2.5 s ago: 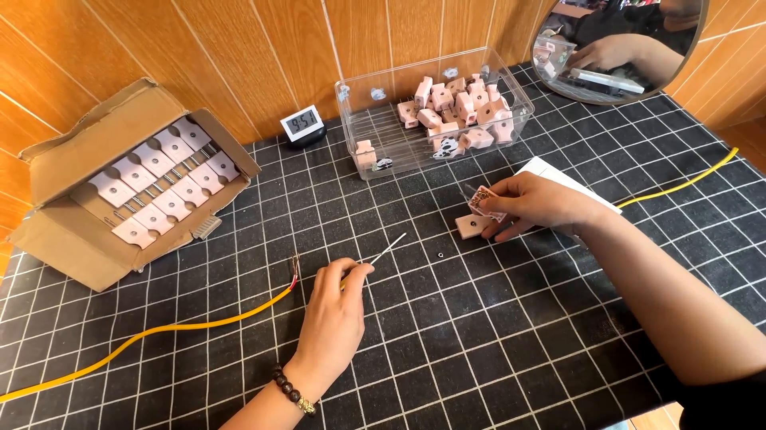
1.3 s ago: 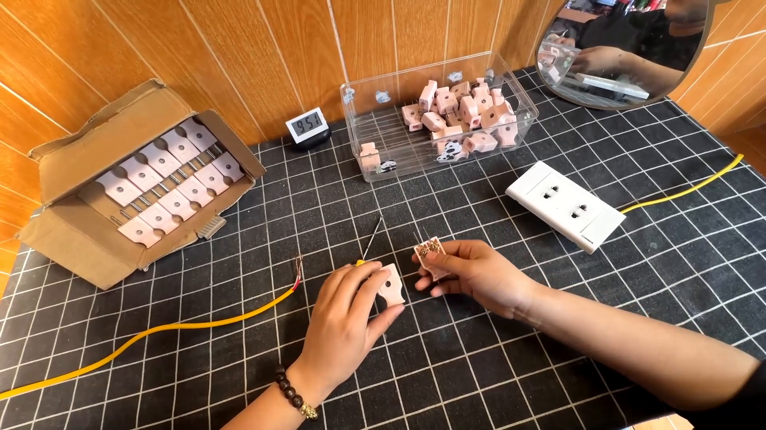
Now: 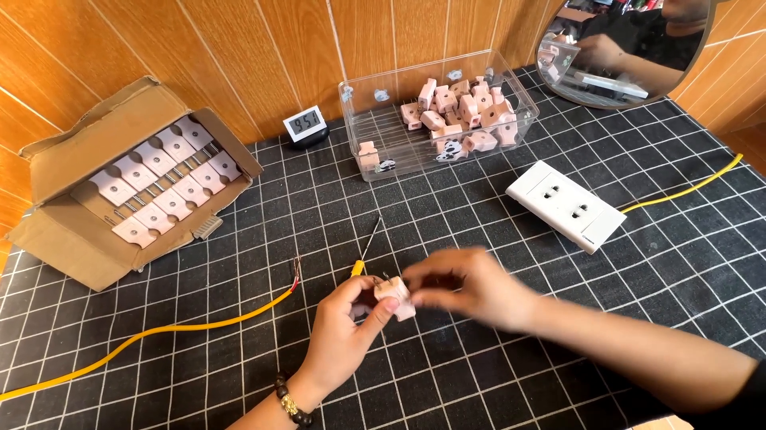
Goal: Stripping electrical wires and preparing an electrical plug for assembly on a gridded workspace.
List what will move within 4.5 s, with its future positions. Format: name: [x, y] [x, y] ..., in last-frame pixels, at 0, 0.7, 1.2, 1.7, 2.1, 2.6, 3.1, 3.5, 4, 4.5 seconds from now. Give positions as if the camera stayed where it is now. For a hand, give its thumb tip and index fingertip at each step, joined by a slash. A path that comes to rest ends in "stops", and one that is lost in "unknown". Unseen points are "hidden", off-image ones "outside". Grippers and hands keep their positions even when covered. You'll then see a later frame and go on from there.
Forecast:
yellow-handled screwdriver: [360, 263] [360, 263] [360, 263] [360, 263] [360, 263] [346, 263] [365, 300] [364, 300] [360, 296] [359, 305]
pink plug with metal prongs: [395, 296] [402, 305] [414, 323] [406, 315] [404, 299] [427, 241] [425, 241] [423, 242] [420, 244] [417, 251]
left hand: [395, 304]/[392, 289] [403, 312]/[399, 296] [415, 330]/[407, 310] [403, 320]/[398, 301] [385, 305]/[380, 295] [334, 276]/[345, 263] [364, 321]/[359, 299] [364, 315]/[360, 298] [356, 312]/[354, 289] [367, 317]/[365, 297]
right hand: [415, 307]/[401, 278] [440, 256]/[447, 259] [416, 309]/[407, 311] [415, 307]/[403, 311] [412, 324]/[404, 306] [429, 257]/[431, 249] [428, 258]/[429, 249] [424, 262]/[429, 250] [423, 264]/[430, 252] [419, 271]/[426, 258]

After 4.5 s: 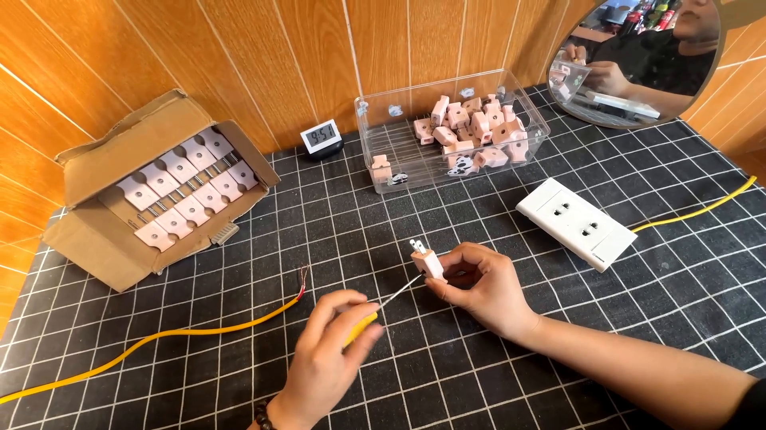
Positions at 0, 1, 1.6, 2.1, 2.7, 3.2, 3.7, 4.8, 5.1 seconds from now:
yellow-handled screwdriver: [370, 317] [374, 321] [373, 320] [372, 323] [372, 315] [377, 309] [378, 308] [385, 307] [385, 307]
right hand: [429, 284]/[436, 272] [438, 277]/[441, 265] [432, 282]/[439, 269] [434, 282]/[448, 275] [434, 282]/[451, 276] [434, 282]/[450, 275] [434, 280]/[450, 271] [433, 284]/[440, 270] [432, 285]/[440, 271]

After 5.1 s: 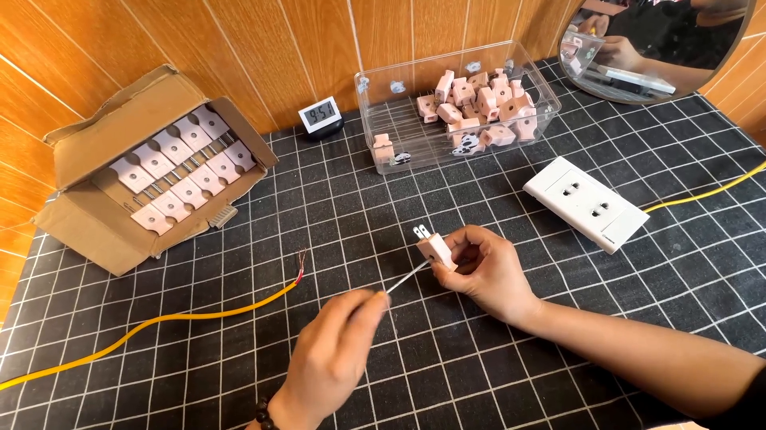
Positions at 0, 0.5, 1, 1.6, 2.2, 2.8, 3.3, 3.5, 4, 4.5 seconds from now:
yellow-handled screwdriver: [387, 293] [377, 300] [375, 303] [380, 303] [391, 299] [394, 309] [392, 305] [394, 302] [391, 311] [358, 296]
pink plug with metal prongs: [434, 250] [434, 251] [433, 252] [435, 251] [436, 253] [437, 258] [432, 263] [432, 258] [428, 268] [426, 244]
left hand: [378, 312]/[382, 294] [373, 314]/[366, 281] [376, 313]/[387, 294] [370, 318]/[386, 305] [381, 316]/[384, 297] [390, 324]/[388, 303] [384, 324]/[390, 297] [390, 321]/[393, 292] [390, 326]/[396, 309] [371, 302]/[360, 299]
right hand: [435, 269]/[443, 255] [434, 271]/[443, 257] [433, 272]/[442, 258] [435, 269]/[444, 258] [436, 274]/[446, 264] [435, 280]/[446, 268] [433, 285]/[445, 276] [434, 279]/[446, 271] [430, 288]/[437, 278] [435, 264]/[424, 246]

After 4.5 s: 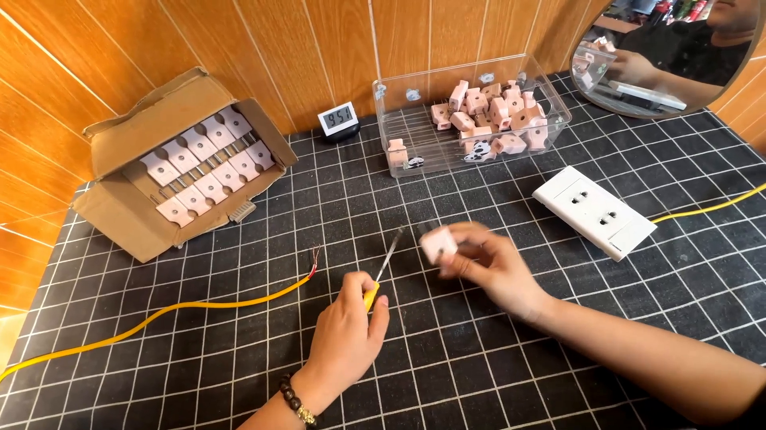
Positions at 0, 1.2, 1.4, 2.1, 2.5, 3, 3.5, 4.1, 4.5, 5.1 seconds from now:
yellow-handled screwdriver: [373, 289] [473, 218] [479, 206] [490, 213] stops
pink plug with metal prongs: [438, 245] [393, 305] [384, 283] [138, 178] [135, 190] hidden hidden hidden [137, 182] [137, 182]
left hand: [382, 299]/[371, 296] [398, 318]/[389, 305] [385, 299]/[385, 275] [139, 187]/[139, 164] [135, 202]/[139, 196] [141, 200]/[145, 197] [139, 202]/[141, 204] [164, 187]/[163, 195] [182, 193]/[168, 191] [94, 190]/[44, 192]
right hand: [447, 263]/[436, 247] [472, 246]/[448, 233] [504, 232]/[487, 229] [472, 233]/[460, 217] [449, 267]/[440, 256] stops

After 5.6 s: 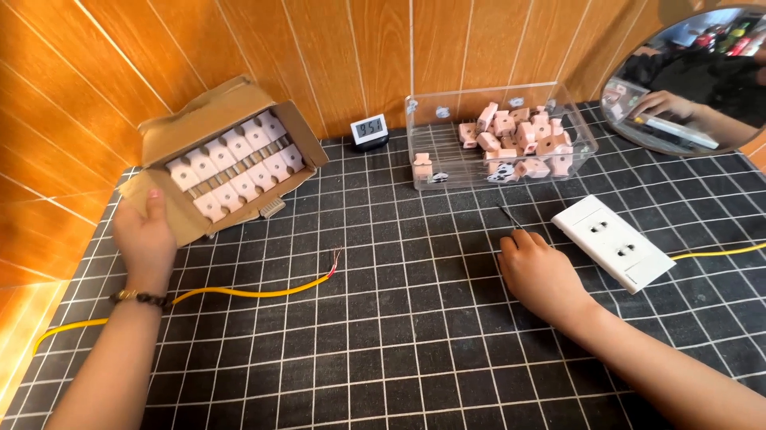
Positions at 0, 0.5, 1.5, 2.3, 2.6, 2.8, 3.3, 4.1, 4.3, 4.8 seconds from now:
pink plug with metal prongs: [183, 174] [255, 185] [412, 207] [420, 212] hidden hidden hidden hidden hidden hidden
cardboard box of plugs with blue lid: [230, 164] [356, 230] [469, 223] [462, 227] [467, 235] [465, 216] stops
left hand: [153, 190]/[148, 220] [251, 246]/[259, 238] [346, 227]/[375, 234] [398, 240]/[383, 188] [387, 234]/[397, 208] [379, 223]/[393, 208] [392, 225]/[397, 212] [412, 246]/[404, 236] [427, 266]/[430, 247] [426, 270]/[462, 256]
right hand: [504, 253]/[514, 263] [514, 228]/[492, 217] [536, 219]/[536, 195] [530, 222]/[535, 170] [535, 215]/[526, 183] [543, 212]/[527, 191] [556, 214]/[547, 192] [510, 246]/[525, 237] [492, 256]/[504, 239] [496, 257]/[492, 258]

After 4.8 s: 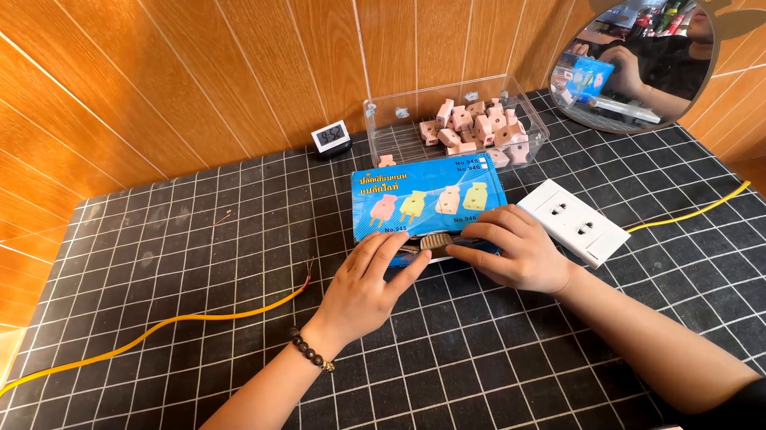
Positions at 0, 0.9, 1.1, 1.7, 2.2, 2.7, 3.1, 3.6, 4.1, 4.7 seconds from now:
left hand: [396, 269]/[429, 252] [396, 269]/[426, 246] [398, 269]/[427, 245] [407, 272]/[421, 245] [407, 271]/[421, 247] [425, 257]/[413, 247] [422, 249]/[414, 250] [419, 244]/[413, 245] [423, 255]/[422, 250] [425, 247]/[421, 240]
right hand: [461, 249]/[457, 251] [456, 247]/[447, 246] [455, 243]/[451, 244] [453, 244]/[455, 246] [451, 243]/[454, 246] [452, 247]/[452, 254] [450, 241]/[450, 246] [446, 233]/[448, 233] [449, 243]/[449, 238] [446, 243]/[448, 238]

